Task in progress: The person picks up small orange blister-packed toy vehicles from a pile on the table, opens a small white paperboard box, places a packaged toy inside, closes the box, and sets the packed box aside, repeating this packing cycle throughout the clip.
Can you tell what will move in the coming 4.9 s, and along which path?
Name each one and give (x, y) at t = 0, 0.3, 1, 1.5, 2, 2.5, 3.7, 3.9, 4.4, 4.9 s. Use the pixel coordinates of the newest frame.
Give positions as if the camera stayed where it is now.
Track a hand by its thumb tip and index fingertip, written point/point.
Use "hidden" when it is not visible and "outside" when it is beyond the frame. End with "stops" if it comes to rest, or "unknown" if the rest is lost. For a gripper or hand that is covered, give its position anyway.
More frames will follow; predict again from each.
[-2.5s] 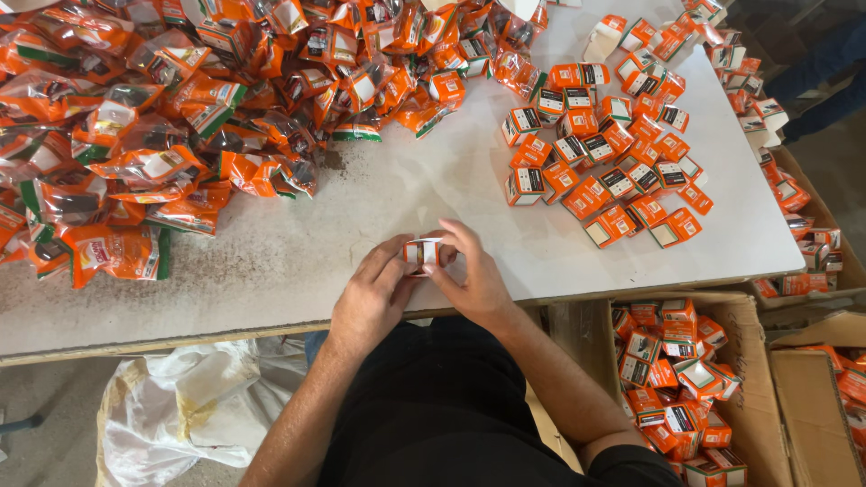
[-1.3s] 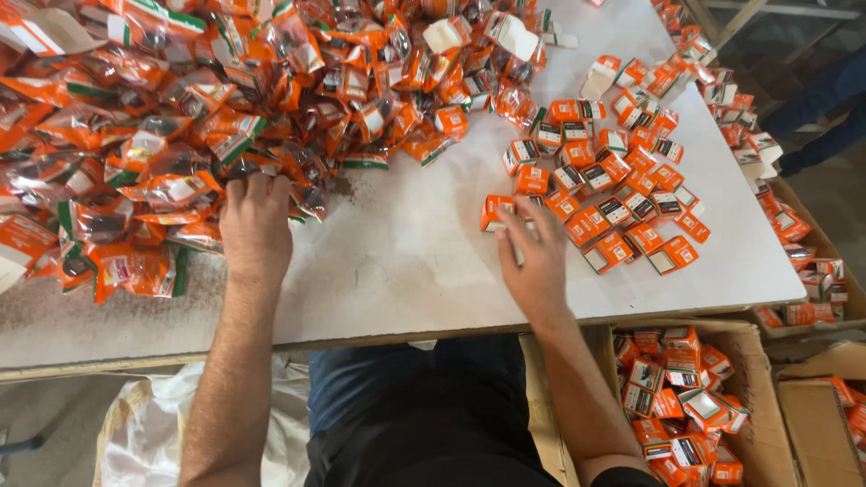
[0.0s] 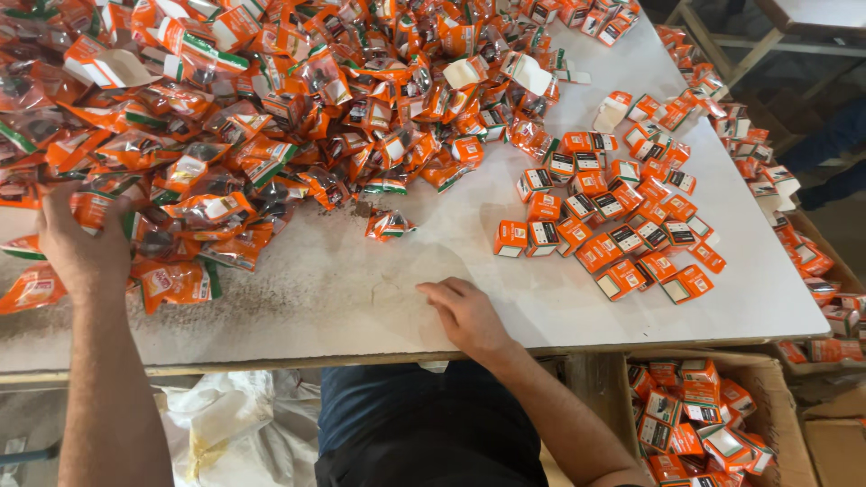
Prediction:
small orange paperboard box: (89, 211) (40, 209) (458, 303) (433, 311) (438, 315) (443, 304) (454, 305) (449, 305) (441, 298) (441, 304)
orange plastic toy packet: hidden hidden hidden (475, 317) (487, 310) (498, 304) (456, 311) (449, 314) (439, 318) (442, 311)
left hand: (127, 186)/(69, 160) (51, 172)/(20, 172) (433, 317)/(439, 292) (413, 326)/(415, 310) (439, 353)/(420, 323) (440, 327)/(435, 284) (449, 331)/(447, 293) (445, 333)/(446, 294) (433, 339)/(434, 302) (443, 333)/(436, 313)
right hand: (437, 304)/(421, 287) (456, 286)/(444, 276) (482, 300)/(464, 299) (447, 323)/(451, 292) (456, 300)/(462, 299) (488, 316)/(514, 277) (468, 303)/(461, 288) (459, 311)/(456, 295) (436, 334)/(442, 295) (461, 321)/(454, 302)

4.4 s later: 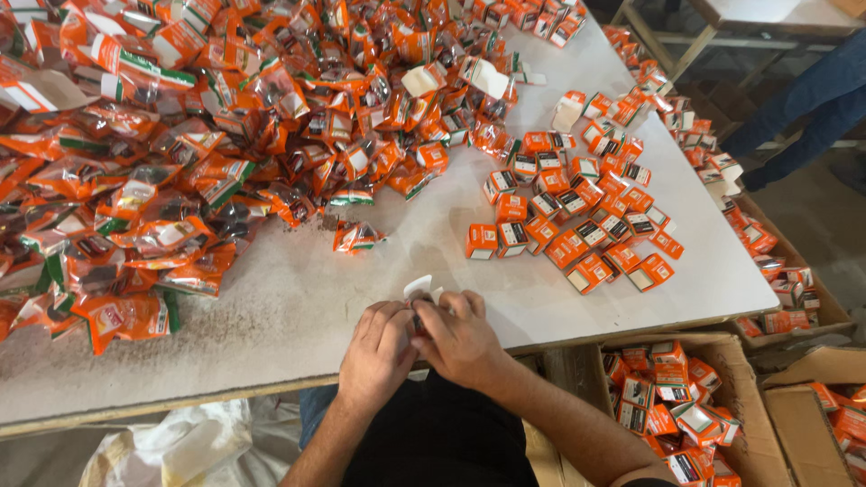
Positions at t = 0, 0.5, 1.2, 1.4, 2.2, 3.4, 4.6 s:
small orange paperboard box: (418, 304) (419, 310) (423, 321) (421, 318) (530, 264) stops
orange plastic toy packet: (357, 237) (357, 237) (357, 237) (357, 237) (357, 237) (373, 279) (445, 316)
small orange paperboard box: (585, 169) (585, 169) (585, 169) (585, 169) (575, 150) (290, 295) (413, 320)
left hand: (414, 346)/(411, 309) (423, 339)/(414, 319) (415, 341)/(401, 313) (414, 341)/(408, 321) (524, 286)/(529, 229) (302, 319)/(279, 296) (385, 346)/(413, 311)
right hand: (416, 341)/(419, 301) (440, 325)/(431, 307) (424, 341)/(416, 319) (421, 335)/(414, 321) (556, 128)/(566, 115) (374, 290)/(372, 278) (433, 315)/(434, 299)

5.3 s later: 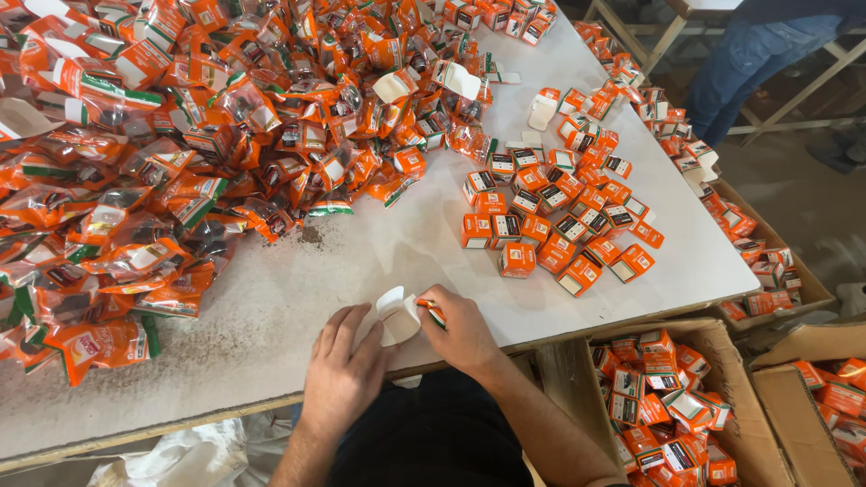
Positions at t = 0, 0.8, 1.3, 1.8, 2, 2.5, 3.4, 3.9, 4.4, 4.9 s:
orange plastic toy packet: (433, 313) (413, 294) (404, 308) (404, 313) (404, 311) (405, 307) hidden hidden hidden hidden
small orange paperboard box: (396, 319) (397, 304) (401, 304) (404, 302) (402, 297) (406, 303) (413, 306) (505, 225) (501, 233) (501, 233)
small orange paperboard box: (395, 85) (395, 85) (395, 85) (395, 85) (395, 85) (395, 85) (395, 85) (395, 85) (333, 293) (378, 320)
orange plastic toy packet: (387, 187) (387, 187) (387, 187) (387, 187) (387, 187) (387, 187) (387, 187) (387, 187) (381, 221) (440, 310)
left hand: (384, 352)/(376, 324) (407, 337)/(394, 286) (406, 336)/(391, 292) (408, 337)/(395, 298) (401, 340)/(403, 303) (409, 340)/(403, 320) (407, 336)/(411, 314) (397, 88)/(393, 60) (342, 292)/(335, 281) (395, 341)/(374, 306)
right hand: (418, 309)/(422, 301) (428, 334)/(407, 308) (406, 308)/(408, 295) (411, 334)/(407, 305) (410, 328)/(406, 305) (412, 316)/(412, 303) (431, 329)/(424, 315) (491, 247)/(490, 234) (361, 241)/(366, 207) (449, 314)/(441, 303)

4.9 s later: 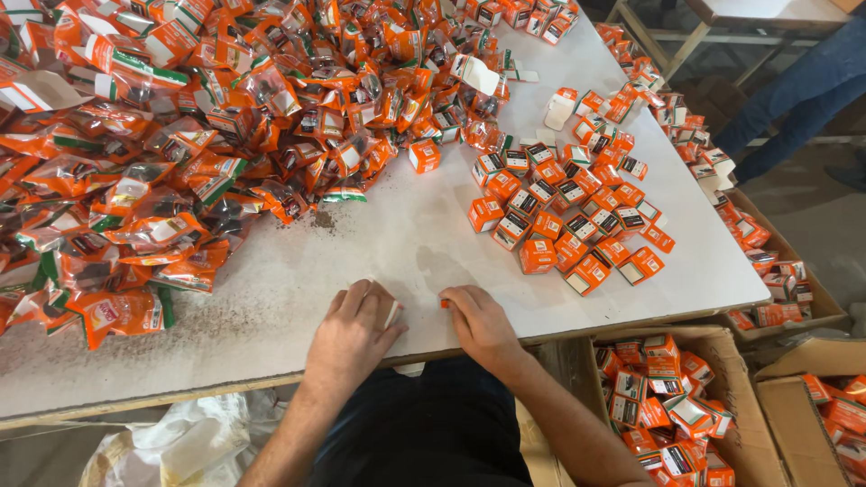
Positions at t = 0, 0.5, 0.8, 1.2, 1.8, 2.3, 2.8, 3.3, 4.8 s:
small orange paperboard box: (384, 308) (412, 317) (409, 316) (404, 301) (404, 298) (409, 301) (408, 300) (408, 302) (486, 234)
orange plastic toy packet: (447, 302) (446, 307) (451, 307) (456, 308) (405, 306) (410, 311) (412, 308) (409, 307) hidden
left hand: (400, 330)/(381, 295) (388, 347)/(398, 307) (390, 348)/(385, 326) (406, 326)/(393, 291) (412, 328)/(395, 283) (411, 338)/(399, 301) (405, 332)/(405, 308) (404, 333)/(403, 313) outside
right hand: (454, 308)/(448, 297) (420, 305)/(428, 281) (419, 300)/(423, 284) (453, 326)/(457, 287) (421, 317)/(406, 301) (424, 322)/(416, 299) (426, 319)/(428, 289) (417, 313)/(434, 277) (323, 72)/(326, 39)

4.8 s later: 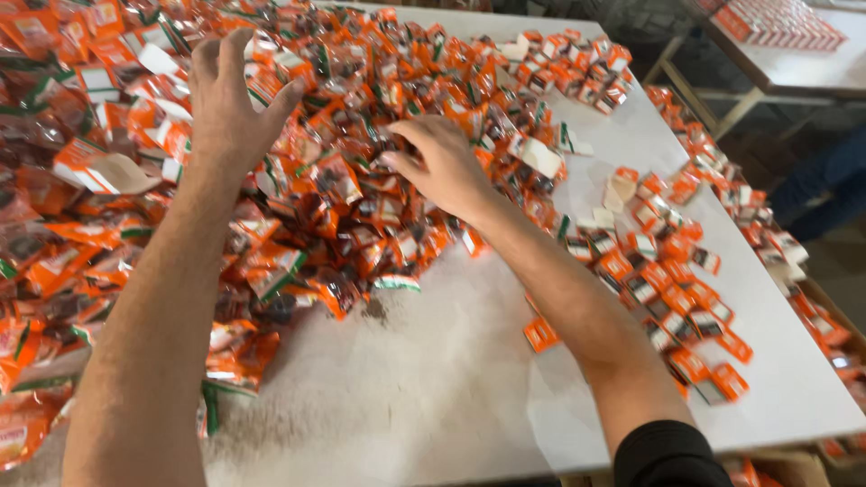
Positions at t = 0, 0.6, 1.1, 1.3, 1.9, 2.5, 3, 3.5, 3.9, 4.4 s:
bunch of orange packets and boxes: (332, 129) (286, 167) (351, 226) (358, 228) (378, 270) stops
small orange paperboard box: hidden hidden hidden hidden (297, 163) (366, 410) (363, 395) (429, 404) (426, 408) (434, 388)
orange plastic toy packet: hidden hidden hidden hidden hidden (406, 342) (441, 394) (481, 409) (467, 403) (481, 408)
left hand: (314, 73)/outside (309, 133)/(283, 127) (373, 194)/(349, 174) (379, 201)/(352, 169) (221, 421)/(140, 348) (383, 429)/(353, 379) (385, 425)/(357, 400) (431, 450)/(419, 410) (399, 430)/(400, 422) (438, 421)/(427, 373)
right hand: (382, 155)/(388, 123) (279, 172)/(274, 136) (354, 224)/(345, 186) (363, 229)/(355, 191) (305, 192)/(283, 155) (356, 413)/(356, 370) (428, 409)/(434, 390) (456, 400)/(461, 374) (448, 396)/(453, 380) (477, 426)/(488, 386)

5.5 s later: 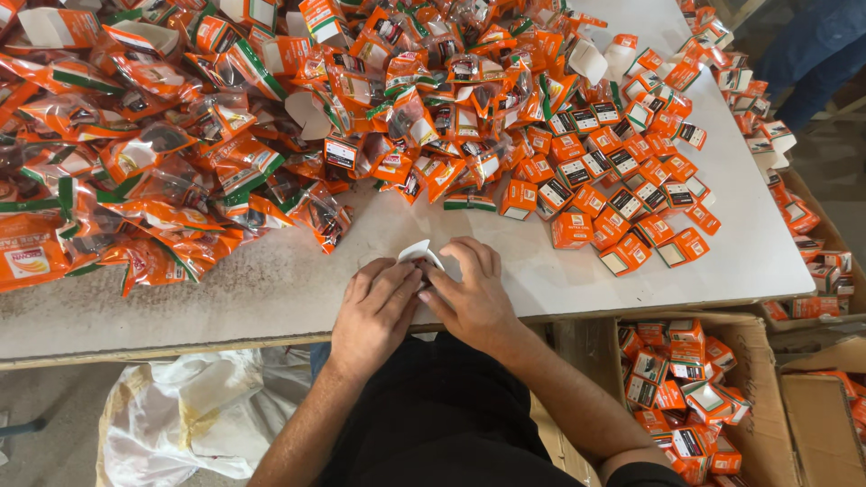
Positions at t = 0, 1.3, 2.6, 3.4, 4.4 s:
small orange paperboard box: (421, 265) (424, 280) (529, 232) stops
small orange paperboard box: (323, 131) (323, 131) (323, 133) (419, 281) (419, 270)
orange plastic toy packet: (325, 216) (325, 216) (403, 255) hidden (458, 284)
left hand: (414, 301)/(415, 274) (422, 316)/(419, 288) (358, 182)/(330, 160) (396, 316)/(414, 279) (413, 297)/(403, 260)
right hand: (423, 297)/(425, 266) (426, 302)/(423, 280) (395, 294)/(393, 256) (458, 274)/(446, 263) (451, 302)/(463, 260)

